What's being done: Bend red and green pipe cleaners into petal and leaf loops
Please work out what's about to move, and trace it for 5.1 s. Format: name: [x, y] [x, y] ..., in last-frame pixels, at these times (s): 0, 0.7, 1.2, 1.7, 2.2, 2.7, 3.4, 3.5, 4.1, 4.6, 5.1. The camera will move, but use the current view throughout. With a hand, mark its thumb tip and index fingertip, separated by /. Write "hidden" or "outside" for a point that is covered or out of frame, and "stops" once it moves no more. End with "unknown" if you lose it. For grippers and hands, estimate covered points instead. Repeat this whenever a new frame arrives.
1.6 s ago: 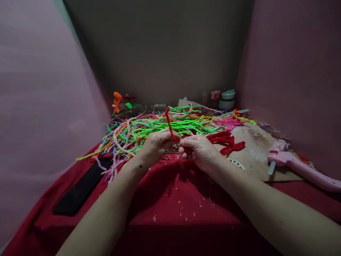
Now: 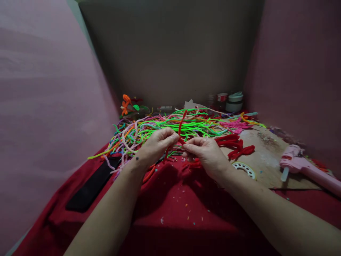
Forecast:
red pipe cleaner: [180, 137] [185, 149] [184, 139] [186, 138] [187, 140] [188, 137] [192, 139] [192, 139] [192, 139] [191, 138] [193, 141]
left hand: [180, 137]/[176, 145] [183, 143]/[180, 150] [183, 143]/[183, 147] [189, 148]/[187, 151] [188, 150]/[187, 154] [188, 139]/[185, 142] [193, 148]/[188, 153] [190, 142]/[188, 150] [192, 149]/[191, 141] [194, 147]/[190, 146] [191, 144]/[190, 146]
right hand: [183, 144]/[185, 150] [184, 144]/[183, 152] [187, 142]/[189, 148] [189, 141]/[190, 143] [187, 142]/[189, 144] [189, 142]/[193, 146] [189, 142]/[194, 143] [189, 141]/[194, 143] [191, 139]/[193, 139] [191, 138]/[194, 140] [192, 136]/[195, 138]

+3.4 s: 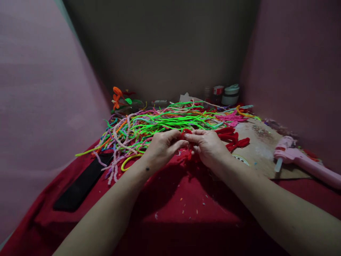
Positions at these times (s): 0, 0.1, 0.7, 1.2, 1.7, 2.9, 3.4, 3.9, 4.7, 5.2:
red pipe cleaner: [186, 133] [187, 132] [187, 133] [186, 132] [187, 135] [183, 125] [184, 127] [184, 132] [185, 137] [184, 129]
left hand: [187, 142]/[183, 147] [185, 136]/[183, 144] [186, 142]/[186, 134] [188, 141]/[185, 140] [185, 138]/[185, 140] [182, 137]/[182, 135] [183, 138]/[185, 134] [184, 140]/[186, 141] [183, 141]/[183, 140] [185, 138]/[181, 140]
right hand: [184, 136]/[189, 137] [183, 135]/[189, 136] [185, 132]/[188, 132] [185, 132]/[188, 133] [187, 129]/[190, 131] [188, 129]/[188, 130] [185, 133]/[184, 135] [186, 126]/[188, 130] [186, 129]/[189, 136] [183, 131]/[184, 134]

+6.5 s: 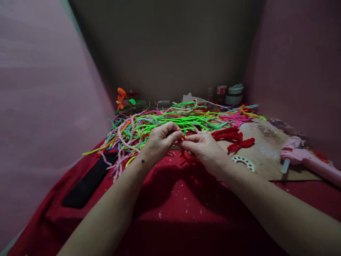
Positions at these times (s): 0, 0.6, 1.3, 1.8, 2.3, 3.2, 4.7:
red pipe cleaner: [182, 142] [182, 141] [187, 132] [183, 135] [183, 135] [182, 134] [182, 144]
left hand: [182, 134]/[180, 138] [181, 133]/[180, 136] [188, 145]/[183, 148] [186, 149]/[189, 148] [184, 151]/[187, 150] [187, 138]/[182, 138] [183, 136]/[181, 142]
right hand: [181, 144]/[184, 152] [182, 138]/[186, 140] [186, 134]/[189, 135] [183, 142]/[184, 138] [184, 143]/[185, 137] [186, 138]/[186, 139] [179, 144]/[182, 147]

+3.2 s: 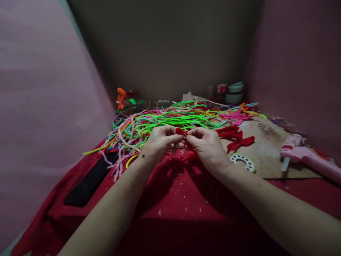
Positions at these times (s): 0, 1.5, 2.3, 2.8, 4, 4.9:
red pipe cleaner: [182, 133] [182, 143] [182, 135] [185, 128] [187, 131] [188, 128]
left hand: [186, 137]/[182, 137] [183, 135]/[181, 140] [180, 130]/[179, 134] [182, 130]/[180, 136] [187, 134]/[185, 138] [184, 131]/[183, 132]
right hand: [185, 136]/[185, 138] [179, 143]/[181, 146] [180, 142]/[185, 146] [183, 132]/[189, 138] [189, 124]/[193, 135] [186, 131]/[188, 132]

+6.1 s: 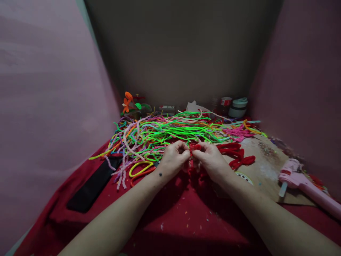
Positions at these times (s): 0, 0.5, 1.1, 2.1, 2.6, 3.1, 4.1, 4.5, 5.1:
left hand: [190, 153]/[190, 152] [191, 151]/[190, 155] [191, 150]/[189, 154] [191, 148]/[189, 150] [194, 149]/[190, 152] [191, 146]/[186, 150] [191, 145]/[189, 148] [191, 145]/[189, 150] [193, 148]/[190, 147]
right hand: [192, 154]/[193, 154] [192, 145]/[194, 150] [196, 141]/[198, 145] [192, 147]/[195, 150] [197, 141]/[197, 151] [202, 134]/[199, 145] [191, 147]/[192, 153] [191, 147]/[192, 156] [195, 144]/[194, 149]

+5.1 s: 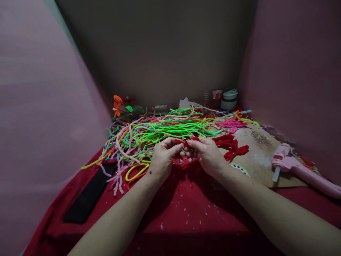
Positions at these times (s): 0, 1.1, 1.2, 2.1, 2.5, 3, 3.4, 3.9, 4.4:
left hand: [185, 145]/[183, 144] [182, 143]/[181, 150] [182, 144]/[181, 150] [184, 146]/[183, 151] [181, 141]/[181, 147] [184, 144]/[182, 148] [186, 144]/[185, 150] [183, 152]/[187, 148] [185, 148]/[183, 154]
right hand: [186, 141]/[186, 146] [185, 145]/[183, 143] [185, 144]/[182, 143] [185, 144]/[186, 145] [187, 144]/[186, 141] [190, 136]/[190, 138] [184, 143]/[186, 150] [186, 146]/[190, 150] [187, 145]/[186, 149]

